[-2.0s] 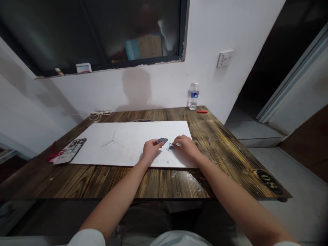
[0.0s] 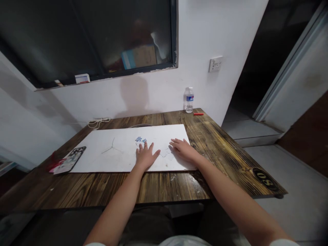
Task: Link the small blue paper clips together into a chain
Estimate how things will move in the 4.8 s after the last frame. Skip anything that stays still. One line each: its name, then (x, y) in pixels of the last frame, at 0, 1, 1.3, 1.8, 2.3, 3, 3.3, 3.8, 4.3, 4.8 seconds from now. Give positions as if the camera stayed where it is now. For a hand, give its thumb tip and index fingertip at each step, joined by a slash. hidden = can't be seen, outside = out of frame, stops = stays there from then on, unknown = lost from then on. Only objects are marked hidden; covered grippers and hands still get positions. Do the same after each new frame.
bunch of small blue paper clips: (141, 141) (141, 139) (141, 139) (149, 144) (171, 146) (169, 143) (165, 148) (170, 147) (175, 146) (164, 146)
left hand: (159, 151)/(152, 143) (155, 159)/(160, 156) (151, 145)/(154, 144) (148, 144)/(148, 138) (172, 170)/(176, 152) (168, 149)/(168, 139) (168, 170)/(174, 156) (156, 144)/(157, 137) (175, 159)/(180, 146) (154, 152)/(157, 142)
right hand: (174, 148)/(169, 144) (175, 148)/(174, 147) (174, 145)/(172, 144) (171, 157)/(167, 147) (171, 157)/(170, 138) (167, 164)/(162, 149) (176, 150)/(172, 143) (172, 159)/(167, 158) (187, 127)/(185, 136) (189, 126)/(187, 136)

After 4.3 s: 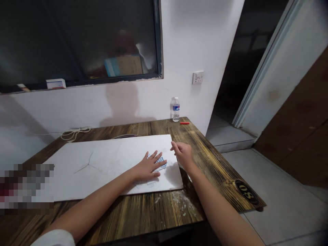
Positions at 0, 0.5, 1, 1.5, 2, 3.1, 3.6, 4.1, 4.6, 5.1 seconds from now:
bunch of small blue paper clips: (161, 163) (150, 162) (162, 168) (149, 166) (152, 163) (149, 162) (145, 158) stops
left hand: (162, 177)/(167, 162) (140, 169)/(143, 157) (170, 187)/(175, 166) (145, 170)/(148, 158) (156, 166)/(159, 153) (150, 158)/(151, 149) (147, 185)/(153, 167) (135, 165)/(136, 154) (135, 166)/(138, 159) (136, 166)/(138, 159)
right hand: (173, 142)/(171, 151) (175, 141)/(173, 151) (172, 144)/(172, 152) (176, 171)/(171, 149) (165, 154)/(165, 145) (159, 164)/(156, 155) (161, 169)/(157, 163) (162, 166)/(159, 157) stops

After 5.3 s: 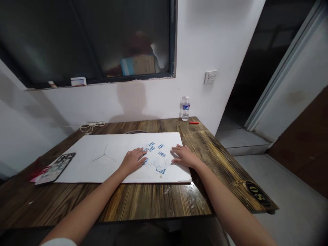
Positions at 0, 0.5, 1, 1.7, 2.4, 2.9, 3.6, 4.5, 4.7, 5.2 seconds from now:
left hand: (146, 158)/(147, 152) (147, 158)/(147, 149) (152, 171)/(159, 166) (165, 168)/(165, 156) (163, 163)/(165, 161) (165, 161)/(163, 163) (164, 161)/(162, 162) (164, 163)/(163, 162) (163, 161)/(163, 161) (161, 158)/(162, 155)
right hand: (172, 162)/(170, 152) (171, 164)/(167, 158) (172, 162)/(167, 153) (170, 165)/(166, 151) (167, 163)/(166, 162) (165, 163)/(167, 162) (166, 163)/(165, 161) (166, 162)/(168, 162) (166, 161)/(168, 162) (164, 159)/(165, 160)

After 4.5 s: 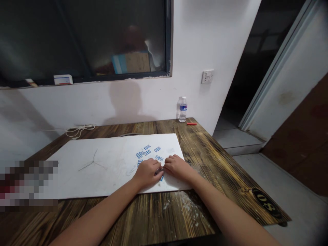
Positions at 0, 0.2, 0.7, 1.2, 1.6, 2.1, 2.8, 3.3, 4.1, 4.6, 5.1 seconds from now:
blue paper clip chain: hidden hidden (163, 162) (160, 163) (157, 158) (156, 157) (154, 155) (154, 155) (154, 155) (157, 158) (159, 161)
small blue paper clip: (161, 178) (161, 178) (161, 178) (161, 178) (157, 177) (157, 175) (157, 175) (156, 175) (159, 168) (161, 163) (161, 163)
left hand: (162, 171)/(160, 170) (161, 169)/(160, 169) (159, 165)/(160, 163) (158, 165)/(160, 165) (156, 160)/(156, 161) (156, 159)/(156, 160) (155, 157)/(154, 158) (155, 157)/(154, 158) (155, 157)/(154, 158) (156, 159)/(155, 162) (158, 162)/(158, 164)
right hand: (164, 169)/(166, 170) (164, 169)/(166, 170) (162, 166)/(163, 167) (161, 170)/(162, 170) (158, 183)/(156, 174) (161, 175)/(158, 174) (160, 177)/(157, 173) (159, 175)/(159, 173) (162, 168)/(161, 168) (162, 164)/(160, 160) (163, 161)/(163, 163)

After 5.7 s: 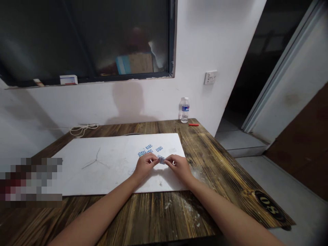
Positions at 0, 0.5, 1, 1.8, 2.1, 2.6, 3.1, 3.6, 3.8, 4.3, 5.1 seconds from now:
left hand: (160, 160)/(159, 162) (162, 163)/(161, 165) (158, 157)/(157, 158) (157, 156)/(156, 159) (157, 156)/(156, 159) (157, 156)/(155, 160) (159, 158)/(156, 162) (164, 166)/(161, 167) (164, 166)/(161, 168) (157, 156)/(155, 160) (156, 155)/(154, 160)
right hand: (165, 161)/(165, 163) (163, 163)/(165, 165) (172, 156)/(171, 153) (173, 166)/(167, 163) (172, 165)/(165, 162) (172, 164)/(171, 165) (164, 163)/(164, 163) (164, 165)/(166, 159) (164, 165)/(165, 160) (164, 169)/(160, 159) (168, 164)/(166, 162)

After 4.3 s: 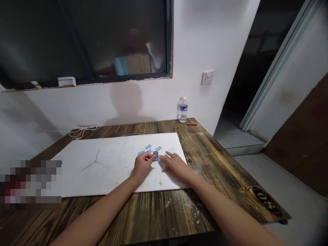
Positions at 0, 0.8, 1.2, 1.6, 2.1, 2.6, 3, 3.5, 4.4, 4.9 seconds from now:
left hand: (156, 155)/(154, 159) (155, 155)/(154, 159) (155, 155)/(154, 159) (155, 155)/(154, 159) (156, 155)/(154, 160) (155, 155)/(153, 160) (155, 155)/(154, 160) (155, 155)/(153, 160) (158, 157)/(156, 161) (162, 162)/(159, 165)
right hand: (164, 169)/(160, 159) (167, 163)/(166, 161) (165, 163)/(163, 161) (166, 163)/(163, 161) (167, 163)/(165, 163) (165, 163)/(164, 159) (166, 164)/(164, 161) (169, 165)/(166, 166) (162, 160)/(165, 161) (162, 162)/(166, 165)

